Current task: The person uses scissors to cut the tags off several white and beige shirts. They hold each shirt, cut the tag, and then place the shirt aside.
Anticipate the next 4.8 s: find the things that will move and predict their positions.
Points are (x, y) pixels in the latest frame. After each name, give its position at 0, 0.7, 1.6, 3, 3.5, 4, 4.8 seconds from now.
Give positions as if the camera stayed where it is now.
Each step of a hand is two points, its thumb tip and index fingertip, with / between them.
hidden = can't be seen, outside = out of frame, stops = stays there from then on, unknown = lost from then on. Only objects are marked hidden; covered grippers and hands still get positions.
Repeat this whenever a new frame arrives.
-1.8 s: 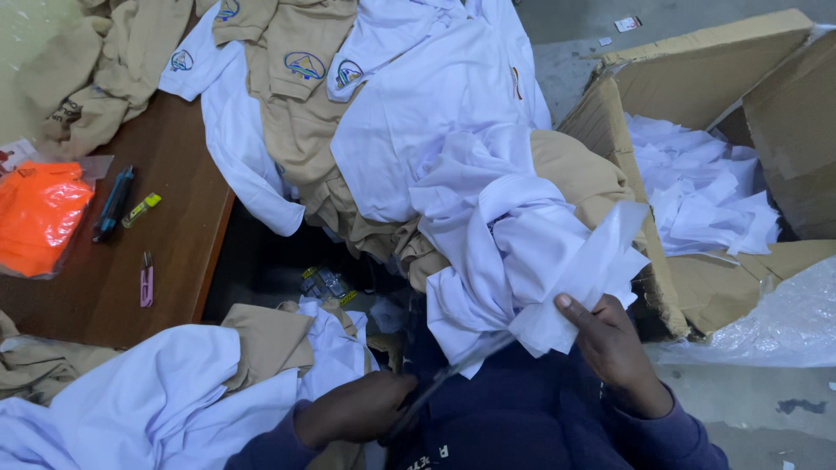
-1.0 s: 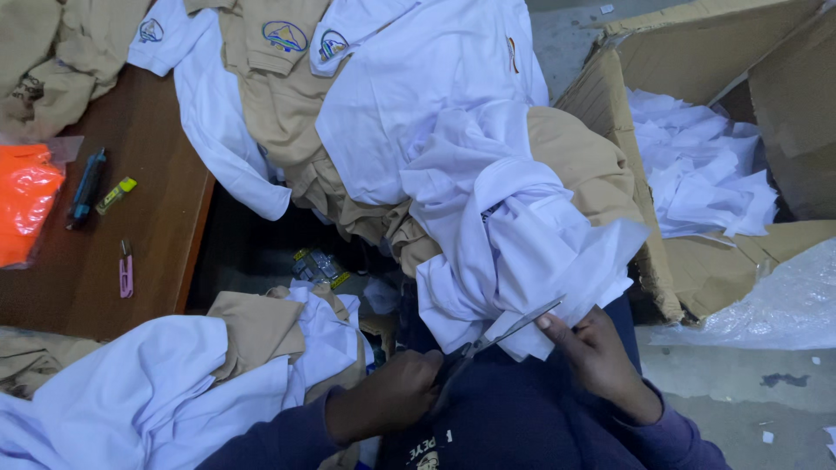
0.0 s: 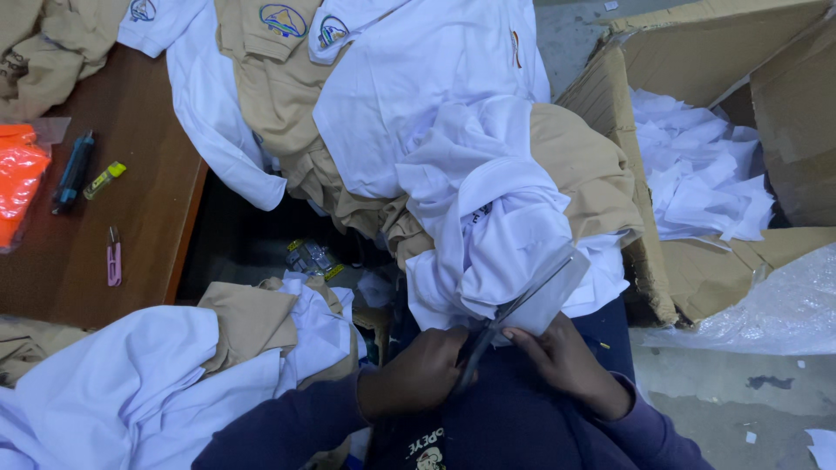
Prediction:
large black-handled scissors: (494, 325) (617, 246) (374, 222) (481, 243) (486, 327) (494, 319) (498, 305)
white polo shirt with logos and black lettering: (494, 222) (491, 210) (496, 205) (492, 186) (506, 204) (507, 209) (501, 208)
white backing scrap: (549, 294) (713, 195) hidden hidden hidden hidden hidden
white backing scrap: hidden hidden hidden (537, 224) (610, 217) (616, 235) (602, 263)
left hand: (475, 374)/(467, 357) (571, 287)/(566, 237) (463, 233)/(455, 218) (490, 275)/(480, 248) (462, 371)/(457, 357) (473, 365)/(468, 348) (474, 348)/(466, 333)
right hand: (510, 333)/(505, 330) (674, 217)/(667, 236) (590, 222)/(582, 230) (499, 271)/(499, 248) (606, 248)/(590, 233) (592, 265)/(598, 304) (553, 311)/(542, 304)

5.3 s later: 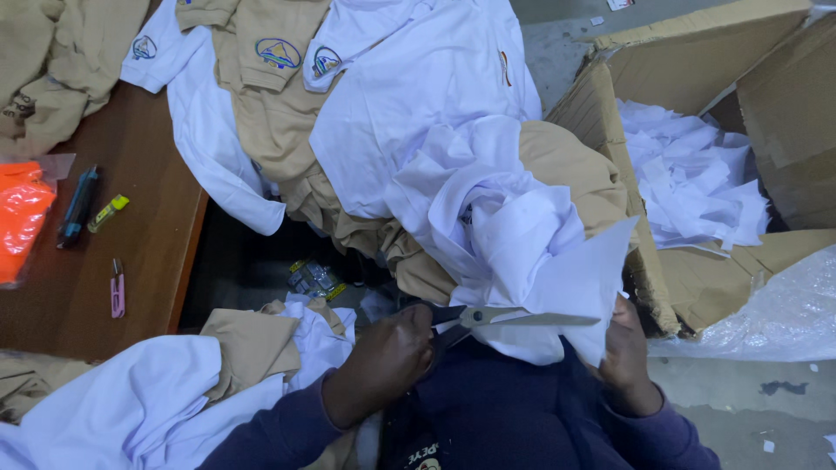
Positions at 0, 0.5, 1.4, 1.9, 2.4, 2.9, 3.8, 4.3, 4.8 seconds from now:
large black-handled scissors: (475, 316) (449, 335) (470, 340) (482, 341) (468, 284) (544, 196) (465, 283) (450, 351) (456, 351)
white polo shirt with logos and black lettering: (503, 228) (506, 228) (502, 235) (496, 233) (501, 232) (511, 236) (496, 235) (479, 235) (473, 237)
white backing scrap: (588, 287) (593, 312) (561, 358) (552, 359) (597, 343) (589, 333) (577, 314) (529, 314) (539, 312)
left hand: (427, 346)/(426, 333) (400, 375)/(403, 359) (432, 375)/(423, 365) (442, 382)/(451, 347) (452, 340)/(444, 327) (523, 242)/(516, 212) (472, 336)/(467, 321) (435, 403)/(422, 397) (441, 403)/(429, 389)
right hand: (570, 320)/(573, 280) (565, 319)/(564, 302) (538, 376)/(558, 386) (531, 389)/(517, 364) (600, 340)/(590, 330) (630, 287)/(621, 272) (542, 289)/(534, 295) (524, 258)/(510, 264) (538, 266)/(522, 267)

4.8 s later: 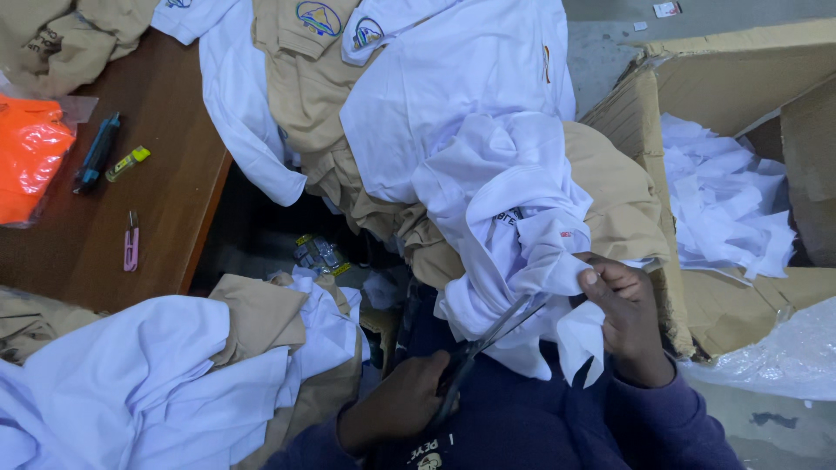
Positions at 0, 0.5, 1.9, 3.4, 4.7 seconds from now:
large black-handled scissors: (475, 347) (482, 344) (461, 262) (436, 180) (474, 226)
white polo shirt with logos and black lettering: (512, 235) (510, 234) (528, 245) (577, 255) (615, 202)
white backing scrap: (575, 320) (569, 338) (770, 205) hidden hidden
left hand: (456, 397)/(444, 382) (469, 387)/(454, 373) (465, 308)/(461, 301) (493, 228)/(469, 203) (488, 262)/(468, 260)
right hand: (580, 273)/(560, 271) (579, 298)/(568, 298) (819, 201)/(811, 219) (546, 266)/(543, 257) (693, 253)/(685, 235)

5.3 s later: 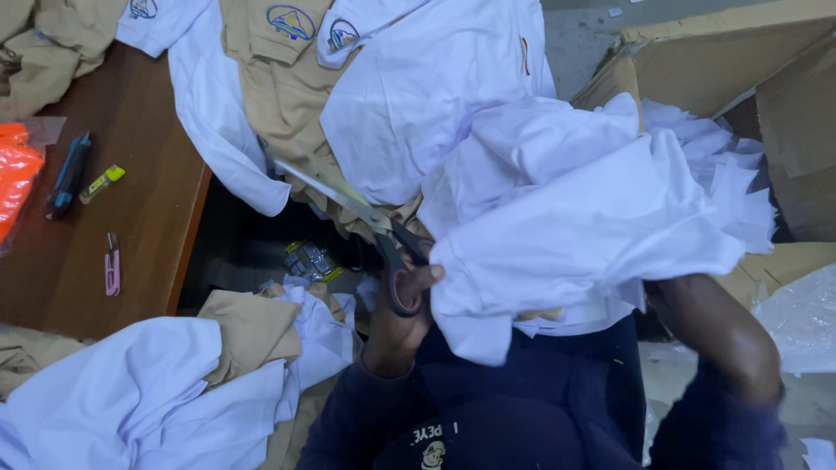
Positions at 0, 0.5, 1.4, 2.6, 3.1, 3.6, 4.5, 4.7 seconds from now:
large black-handled scissors: (379, 222) (430, 188) (447, 233) (405, 217) (406, 210) (447, 204) (505, 250) (497, 335)
white polo shirt with logos and black lettering: (575, 222) (592, 211) (593, 220) (571, 214) (557, 219) (563, 204) (578, 200) (574, 200)
left hand: (446, 270)/(436, 254) (499, 262)/(488, 237) (504, 283)/(489, 253) (433, 251)/(457, 221) (453, 269)/(452, 226) (498, 271)/(470, 285) (526, 307)/(513, 298) (478, 377)/(478, 369)
right hand: (641, 303)/(634, 274) (585, 259)/(586, 249) (508, 326)/(519, 272) (521, 313)/(512, 295) (571, 309)/(569, 301) (505, 310)/(523, 289) (594, 224)/(574, 238) (604, 212)/(581, 236)

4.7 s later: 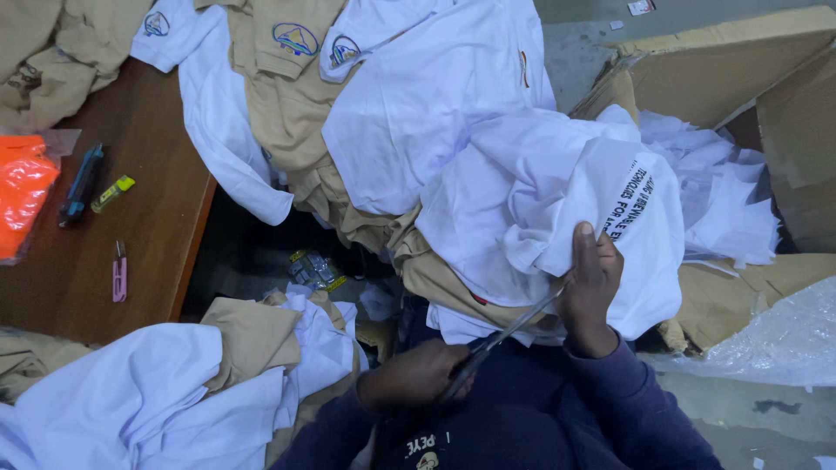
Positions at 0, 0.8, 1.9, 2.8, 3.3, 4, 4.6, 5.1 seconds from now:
large black-handled scissors: (489, 345) (495, 303) (465, 318) (450, 353) (453, 350) (444, 371) (445, 367) (461, 371)
white polo shirt with logos and black lettering: (559, 211) (548, 213) (546, 222) (539, 219) (539, 218) (549, 231) (544, 228) (543, 225)
left hand: (470, 386)/(470, 379) (482, 350)/(475, 336) (405, 326)/(411, 329) (431, 392)/(417, 387) (422, 395)/(416, 386) (391, 391)/(392, 386) (396, 409)/(395, 398) (421, 411)/(422, 391)
right hand: (587, 223)/(567, 246) (548, 268)/(543, 293) (615, 295)/(544, 273) (534, 333)/(532, 296) (512, 358)/(519, 315) (544, 340)/(551, 355) (535, 350)/(526, 332) (515, 365)/(515, 361)

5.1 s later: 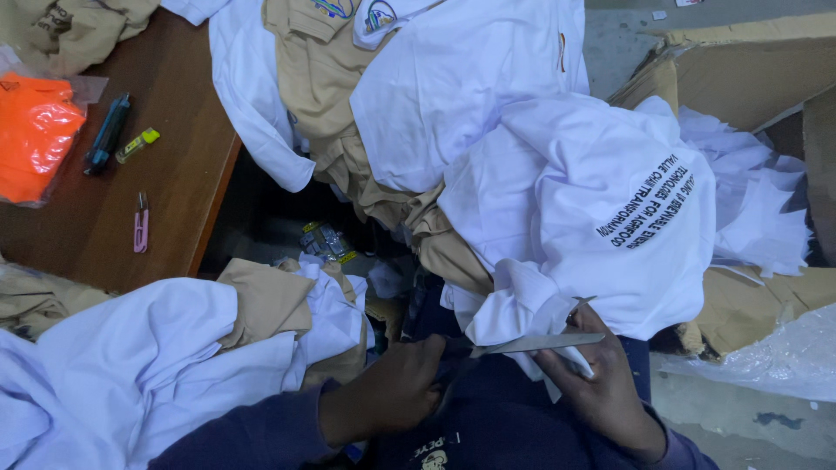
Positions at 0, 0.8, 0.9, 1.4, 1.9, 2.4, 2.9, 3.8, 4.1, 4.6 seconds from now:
large black-handled scissors: (478, 350) (497, 270) (513, 258) (538, 236) (532, 248) (535, 253) (533, 250) (506, 312) (488, 318) (480, 315)
white polo shirt with logos and black lettering: (581, 209) (586, 197) (585, 199) (590, 196) (584, 188) (575, 191) (572, 180) (588, 197) (577, 188) (570, 193)
left hand: (434, 386)/(437, 366) (496, 321)/(493, 306) (531, 316)/(523, 302) (548, 284)/(535, 266) (540, 295)/(533, 282) (534, 300)/(534, 289) (536, 296)/(531, 283) (482, 351)/(479, 346) (451, 379)/(453, 374) (457, 369)/(450, 357)
right hand: (538, 348)/(537, 344) (685, 271)/(682, 255) (671, 283)/(646, 268) (621, 261)/(608, 257) (603, 249)/(588, 242) (619, 212)/(576, 206) (606, 247)/(583, 250) (554, 287)/(549, 267) (546, 271)/(534, 257) (544, 275)/(525, 270)

